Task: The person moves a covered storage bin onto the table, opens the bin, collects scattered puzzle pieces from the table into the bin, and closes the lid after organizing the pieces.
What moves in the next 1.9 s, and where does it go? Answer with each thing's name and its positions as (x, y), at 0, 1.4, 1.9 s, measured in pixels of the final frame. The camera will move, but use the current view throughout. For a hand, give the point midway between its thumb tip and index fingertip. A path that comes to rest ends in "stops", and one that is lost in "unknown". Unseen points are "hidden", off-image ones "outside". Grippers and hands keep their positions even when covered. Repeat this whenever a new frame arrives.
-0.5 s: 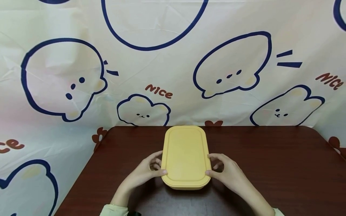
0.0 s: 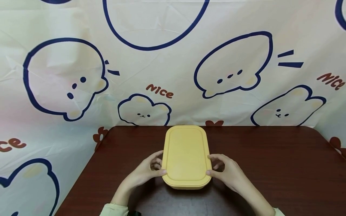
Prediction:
left hand: (162, 160) (162, 144) unknown
right hand: (203, 165) (202, 145) unknown

